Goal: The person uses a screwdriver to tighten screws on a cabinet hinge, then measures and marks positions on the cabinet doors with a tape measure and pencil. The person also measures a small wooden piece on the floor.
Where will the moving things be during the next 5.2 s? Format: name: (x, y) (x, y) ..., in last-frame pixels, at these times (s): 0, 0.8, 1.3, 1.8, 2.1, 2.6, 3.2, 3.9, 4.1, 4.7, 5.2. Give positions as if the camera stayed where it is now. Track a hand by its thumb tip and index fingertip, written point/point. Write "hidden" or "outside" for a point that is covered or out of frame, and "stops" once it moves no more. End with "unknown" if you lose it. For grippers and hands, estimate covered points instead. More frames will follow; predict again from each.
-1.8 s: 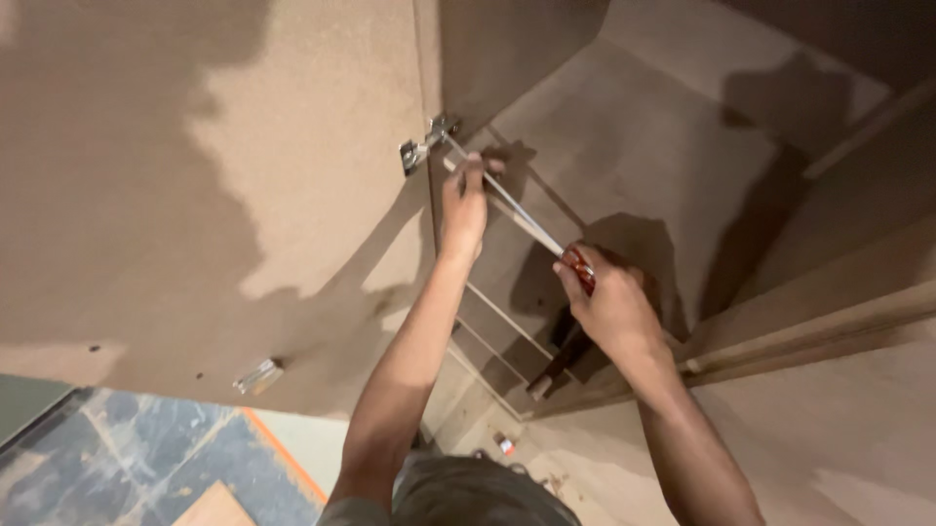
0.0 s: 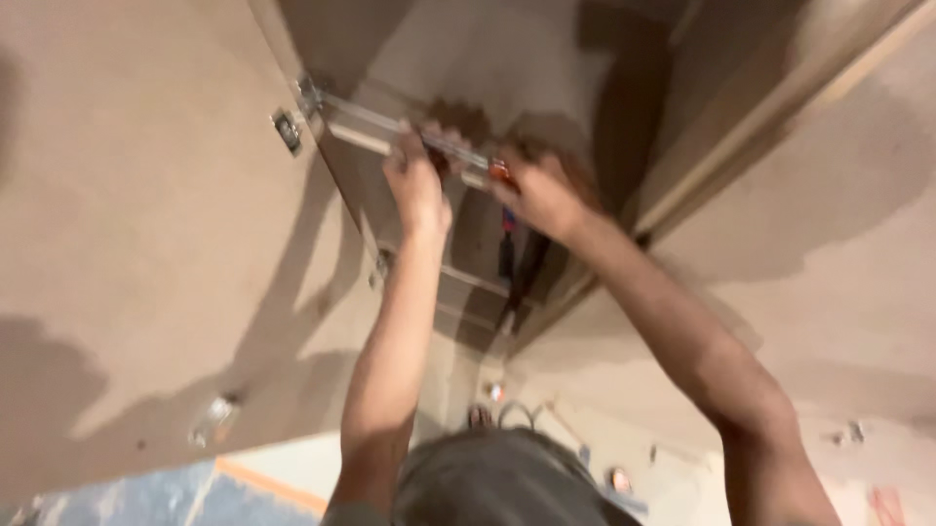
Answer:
long screwdriver with orange handle: (436, 143) (434, 174) (433, 192) (426, 197) (425, 195) (436, 196) (432, 191) (430, 191) (431, 189) (450, 167) (462, 166)

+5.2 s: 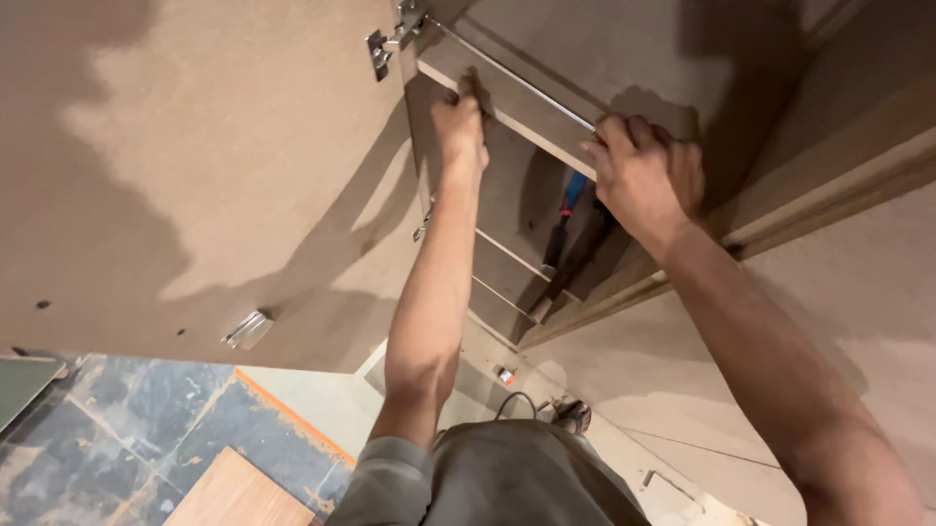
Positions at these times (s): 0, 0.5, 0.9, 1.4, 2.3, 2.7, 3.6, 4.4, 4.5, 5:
long screwdriver with orange handle: (535, 92) (547, 99) (550, 94) (545, 76) (543, 73) (525, 73) (516, 82) (507, 95) stops
left hand: (467, 70)/(481, 87) (479, 72)/(487, 94) (486, 71)/(486, 75) (499, 64)/(489, 75) (515, 70)/(502, 81) (514, 72)/(505, 85) (509, 77)/(509, 90) (508, 89)/(506, 104) stops
right hand: (592, 145)/(607, 141) (594, 148)/(611, 134) (601, 155)/(614, 131) (600, 137)/(608, 124) (608, 129)/(601, 106) (587, 110)/(593, 95) (568, 133)/(577, 105) (552, 153)/(571, 139) (557, 149)/(574, 134) (552, 131)/(565, 128)

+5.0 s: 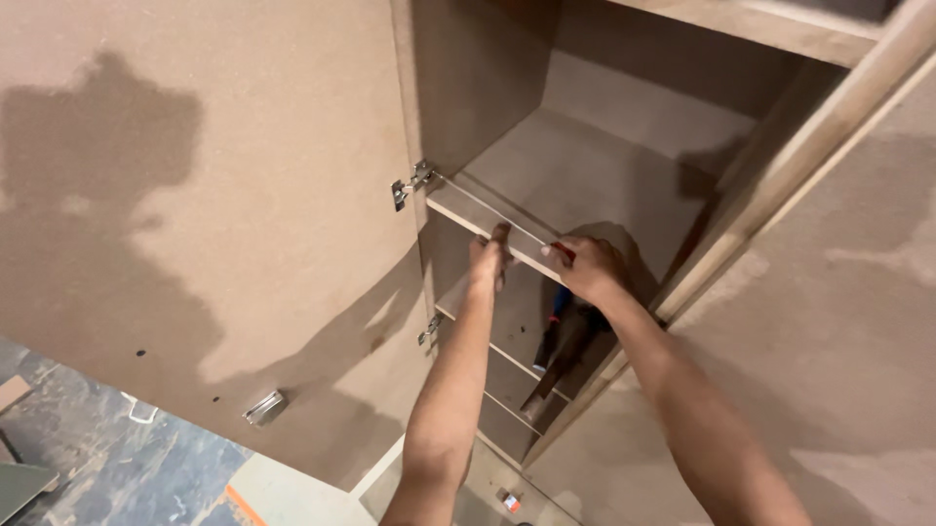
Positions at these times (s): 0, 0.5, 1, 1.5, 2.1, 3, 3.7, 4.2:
long screwdriver with orange handle: (509, 222) (511, 223) (512, 220) (516, 215) (518, 226) (505, 218) (506, 260) (457, 471)
left hand: (506, 221)/(506, 232) (507, 227)/(505, 245) (507, 228)/(503, 242) (510, 226)/(507, 236) (511, 227)/(512, 239) (506, 234)/(503, 237) (498, 268)/(504, 280) (458, 508)/(468, 512)
right hand: (545, 251)/(555, 250) (547, 259)/(566, 252) (553, 259)/(570, 253) (577, 256)/(586, 246) (566, 262)/(578, 249) (563, 256)/(564, 242) (540, 305)/(547, 314) (459, 509)/(455, 515)

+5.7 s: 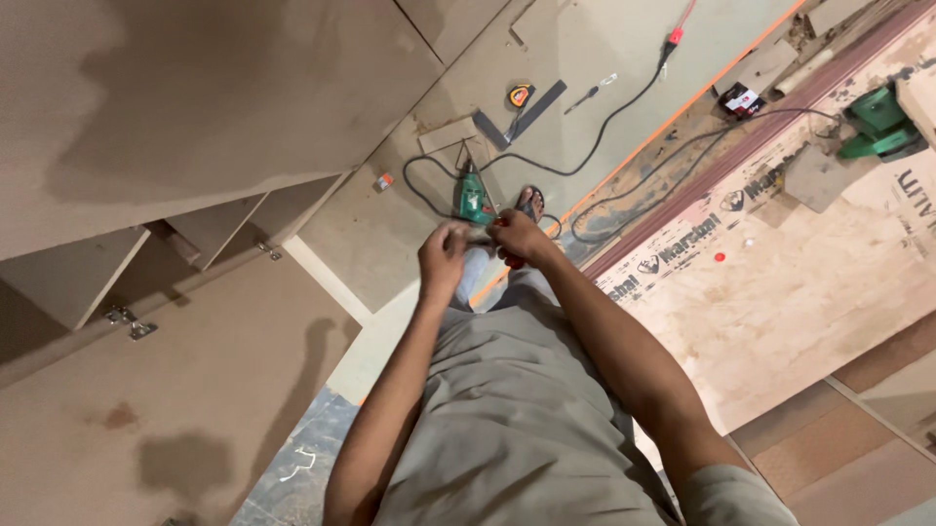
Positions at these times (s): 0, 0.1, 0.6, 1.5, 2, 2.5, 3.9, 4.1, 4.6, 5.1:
long screwdriver with orange handle: (490, 209) (509, 206) (585, 280) (551, 49) (517, 26) outside stops
yellow and black tape measure: (519, 96) (519, 96) (519, 96) (519, 96) (519, 96) (493, 10) (403, 179) (394, 158) (335, 139) (329, 80)
left hand: (454, 231)/(458, 228) (446, 248)/(444, 249) (457, 327)/(436, 333) (519, 112)/(519, 115) (504, 113)/(502, 112) (507, 111)/(502, 108) (399, 172)/(386, 173) (382, 150)/(375, 150) (334, 133)/(331, 135) (334, 78)/(339, 80)
right hand: (489, 228)/(492, 232) (510, 237)/(513, 237) (565, 314)/(591, 320) (550, 89)/(553, 89) (497, 55)/(494, 25) (493, 20)/(481, 7) (363, 76)/(352, 80) (346, 78)/(342, 76) (344, 58)/(343, 55) (361, 57)/(359, 64)

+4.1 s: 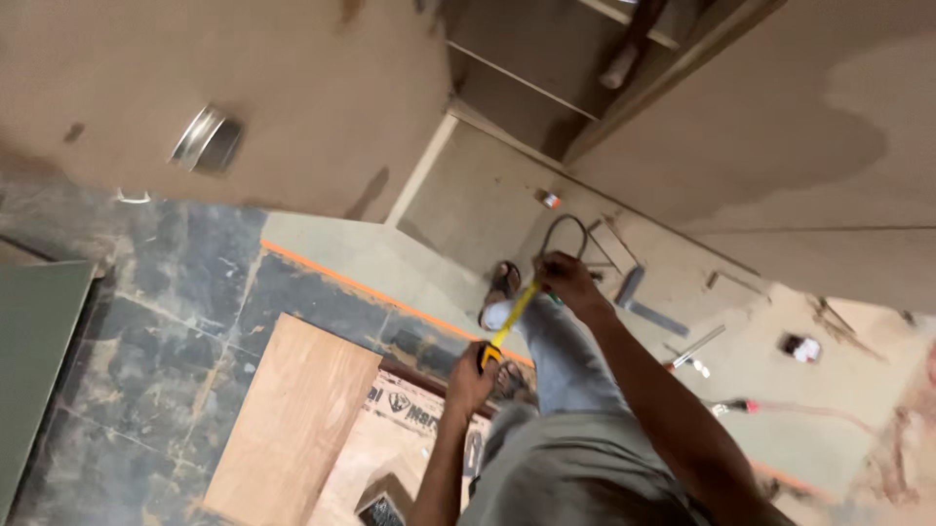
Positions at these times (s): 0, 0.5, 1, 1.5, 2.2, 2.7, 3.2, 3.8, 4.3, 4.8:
yellow and black tape measure: (487, 355) (481, 284) (531, 250) (556, 287) (558, 250) (536, 251) (580, 273) (839, 255) outside outside
red pencil: hidden hidden hidden hidden (621, 253) (592, 268) (597, 325) (873, 308) outside outside
left hand: (492, 352)/(487, 335) (487, 287)/(482, 277) (534, 255)/(532, 254) (558, 288)/(557, 278) (561, 250)/(561, 249) (541, 245)/(540, 251) (594, 281)/(590, 271) (863, 283)/(904, 244) outside outside
right hand: (540, 273)/(538, 263) (554, 256)/(554, 247) (558, 267)/(551, 263) (583, 303)/(576, 297) (616, 265)/(627, 261) (595, 279)/(594, 279) (601, 299)/(597, 287) (855, 268)/(866, 253) outside outside

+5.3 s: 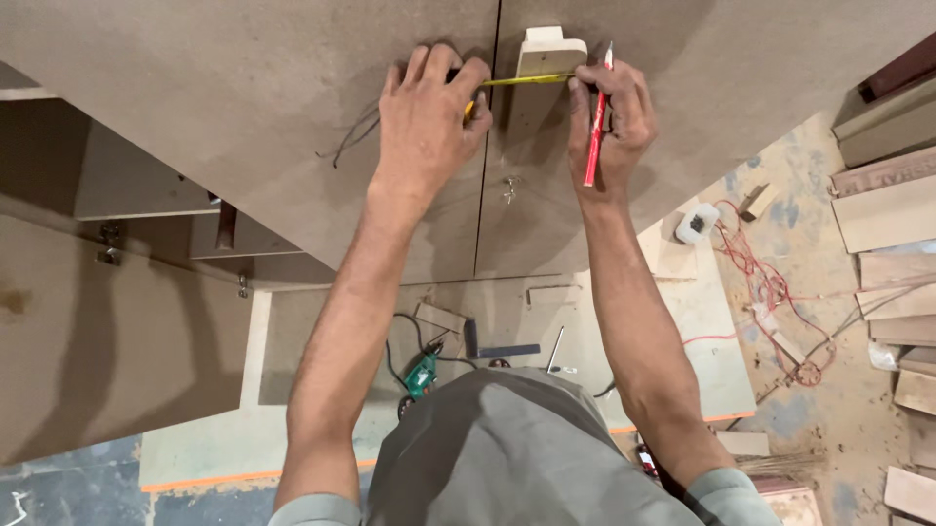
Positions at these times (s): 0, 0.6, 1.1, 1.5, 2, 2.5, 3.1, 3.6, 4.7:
yellow and black tape measure: (465, 96) (470, 79) (465, 52) (472, 49) (468, 56) (470, 63) (470, 67) (472, 70) (470, 76)
red pencil: (600, 117) (612, 117) (616, 88) (624, 91) (617, 131) (574, 134) (588, 127) stops
left hand: (476, 97)/(480, 74) (489, 77)/(482, 71) (486, 52)/(476, 43) (495, 45)/(487, 37) (491, 48)/(486, 35) (494, 59)/(487, 47) (492, 64)/(485, 53) (492, 68)/(486, 55) (489, 73)/(482, 64)
right hand: (576, 81)/(584, 72) (594, 77)/(604, 66) (599, 48)/(613, 29) (610, 42)/(625, 22) (602, 73)/(597, 48) (546, 98)/(561, 89) (556, 93)/(577, 86) (556, 95)/(570, 85) (551, 100)/(566, 90)

